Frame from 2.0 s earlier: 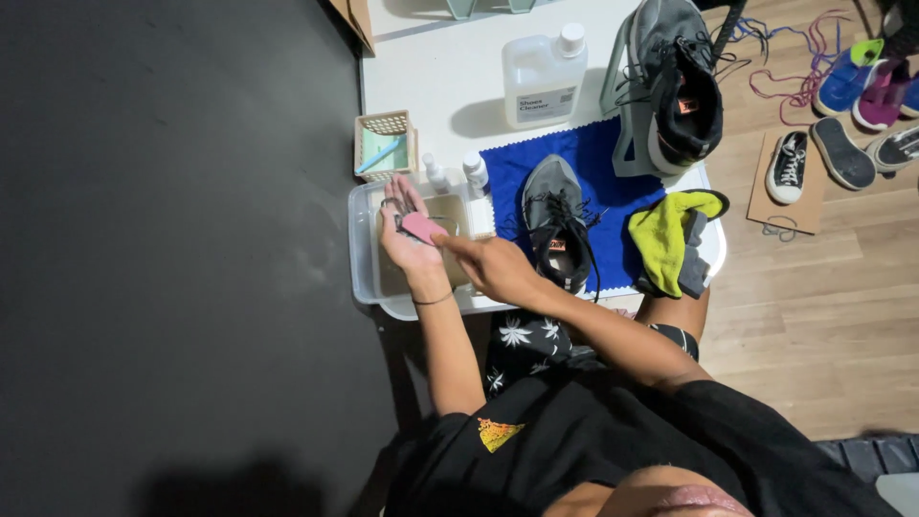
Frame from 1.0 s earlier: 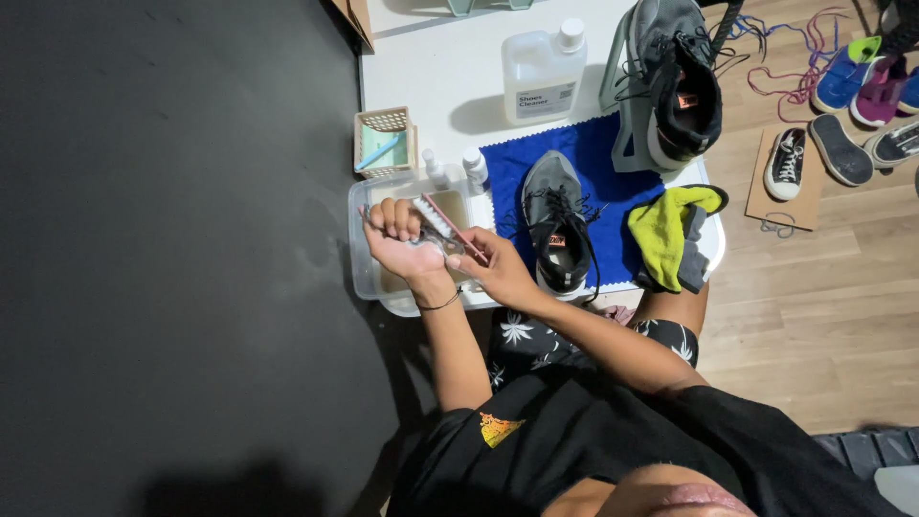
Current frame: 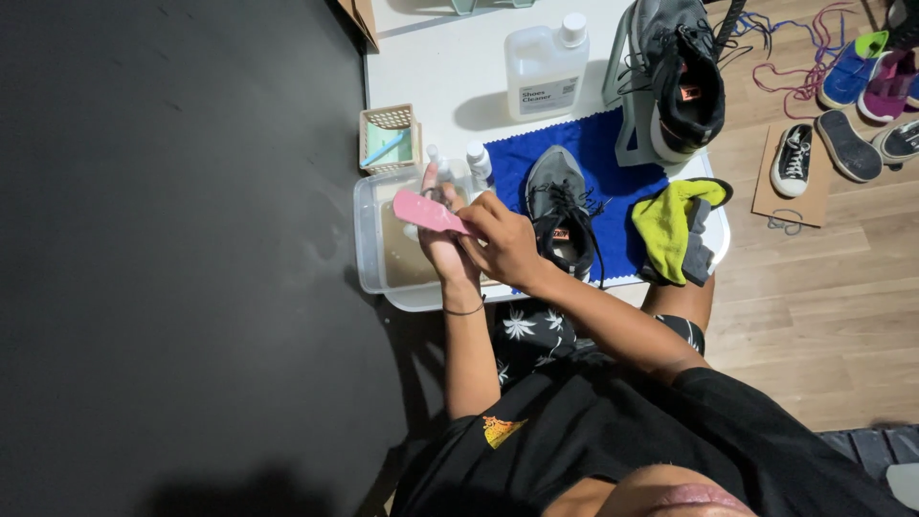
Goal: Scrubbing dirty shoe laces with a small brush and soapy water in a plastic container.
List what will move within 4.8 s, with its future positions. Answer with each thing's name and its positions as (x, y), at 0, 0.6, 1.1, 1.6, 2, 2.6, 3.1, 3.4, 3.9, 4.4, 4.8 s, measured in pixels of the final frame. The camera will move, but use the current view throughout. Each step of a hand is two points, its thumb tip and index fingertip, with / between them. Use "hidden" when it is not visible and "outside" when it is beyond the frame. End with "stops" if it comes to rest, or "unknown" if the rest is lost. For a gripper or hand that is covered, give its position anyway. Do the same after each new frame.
pink scrub brush: (437, 217) (423, 216) (423, 238) (427, 219) (459, 243) (494, 245) (523, 235) (522, 236) (527, 194) (516, 134) (494, 145)
bundled dark shoelace: (435, 197) (440, 201) (431, 222) hidden hidden hidden (419, 221) (427, 217) (428, 233) (420, 226) (426, 236)
left hand: (427, 199)/(428, 167) (430, 207)/(436, 194) (410, 207)/(412, 193) (430, 228)/(430, 212) (408, 213)/(400, 204) (396, 191)/(410, 215) (391, 207)/(403, 222) (404, 200)/(410, 205) (389, 213)/(414, 237) (415, 214)/(409, 205) (388, 223)/(411, 232)
right hand: (459, 228)/(459, 218) (450, 223)/(442, 209) (456, 252)/(436, 223) (446, 235)/(452, 220) (476, 266)/(476, 253) (509, 267)/(507, 259) (534, 259)/(534, 254) (529, 261)/(531, 255) (540, 225)/(537, 214) (528, 147)/(525, 135) (506, 149)/(499, 141)

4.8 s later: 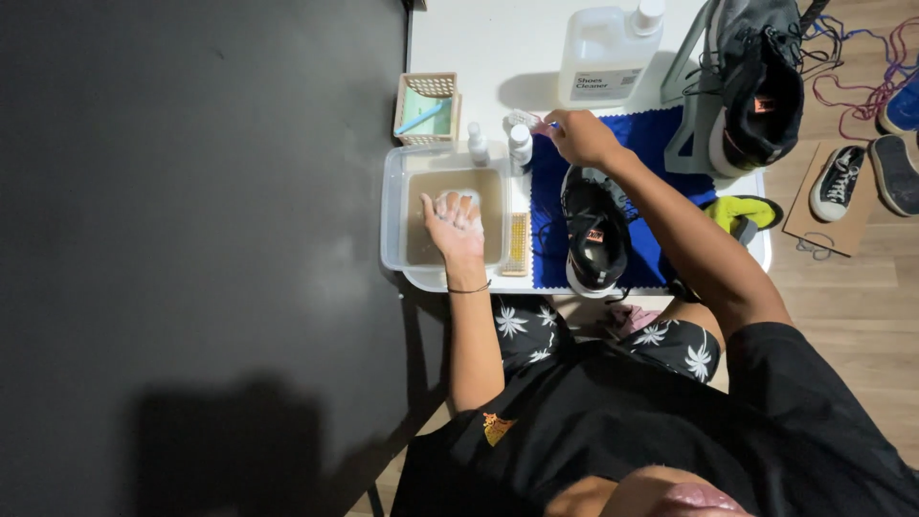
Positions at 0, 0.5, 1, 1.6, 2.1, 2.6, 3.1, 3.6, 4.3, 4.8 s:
bundled dark shoelace: (454, 213) (440, 192) (442, 202) (443, 212) (440, 209) (447, 211) (453, 219) (450, 206) (455, 211) (451, 218)
yellow-green and gray cloth: (740, 218) (740, 218) (740, 218) (740, 218) (740, 218) (721, 232) (727, 230) stops
left hand: (417, 194)/(439, 206) (439, 180)/(444, 192) (450, 177)/(441, 173) (425, 196)/(444, 211) (428, 197)/(431, 203) (450, 208)/(432, 201) (415, 196)/(439, 220) (442, 197)/(439, 183) (443, 192)/(438, 190) (416, 198)/(438, 218)
right hand: (551, 133)/(544, 123) (520, 168)/(517, 140) (555, 190)/(555, 145) (694, 278)/(700, 238) (730, 267)/(748, 232) (696, 253)/(736, 220) (712, 251)/(733, 209) (686, 250)/(733, 211) stops

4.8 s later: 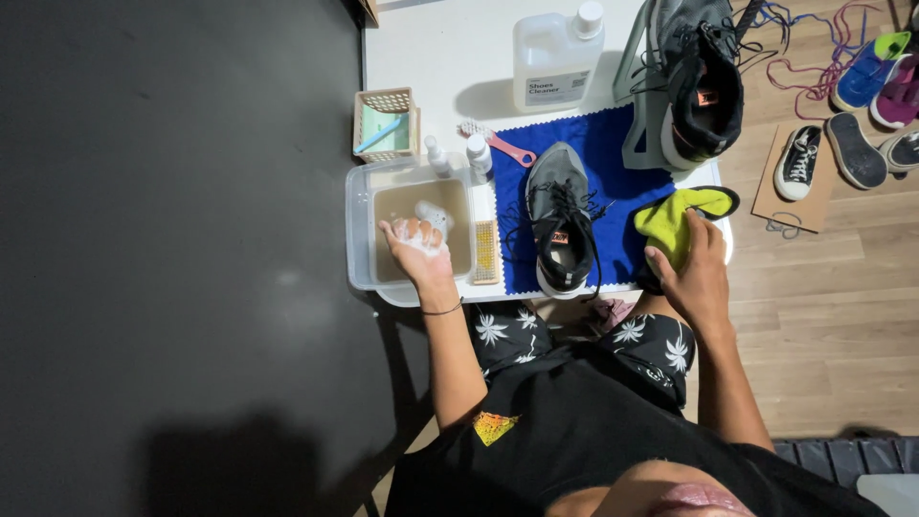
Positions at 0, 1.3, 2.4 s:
bundled dark shoelace: (414, 237) (439, 214) (418, 225)
yellow-green and gray cloth: (679, 223) (681, 242) (681, 242)
left hand: (376, 221)/(400, 238) (419, 207)/(410, 182) (344, 191)/(348, 163)
right hand: (646, 251)/(688, 212) (416, 217)/(419, 158) (413, 218)/(395, 205)

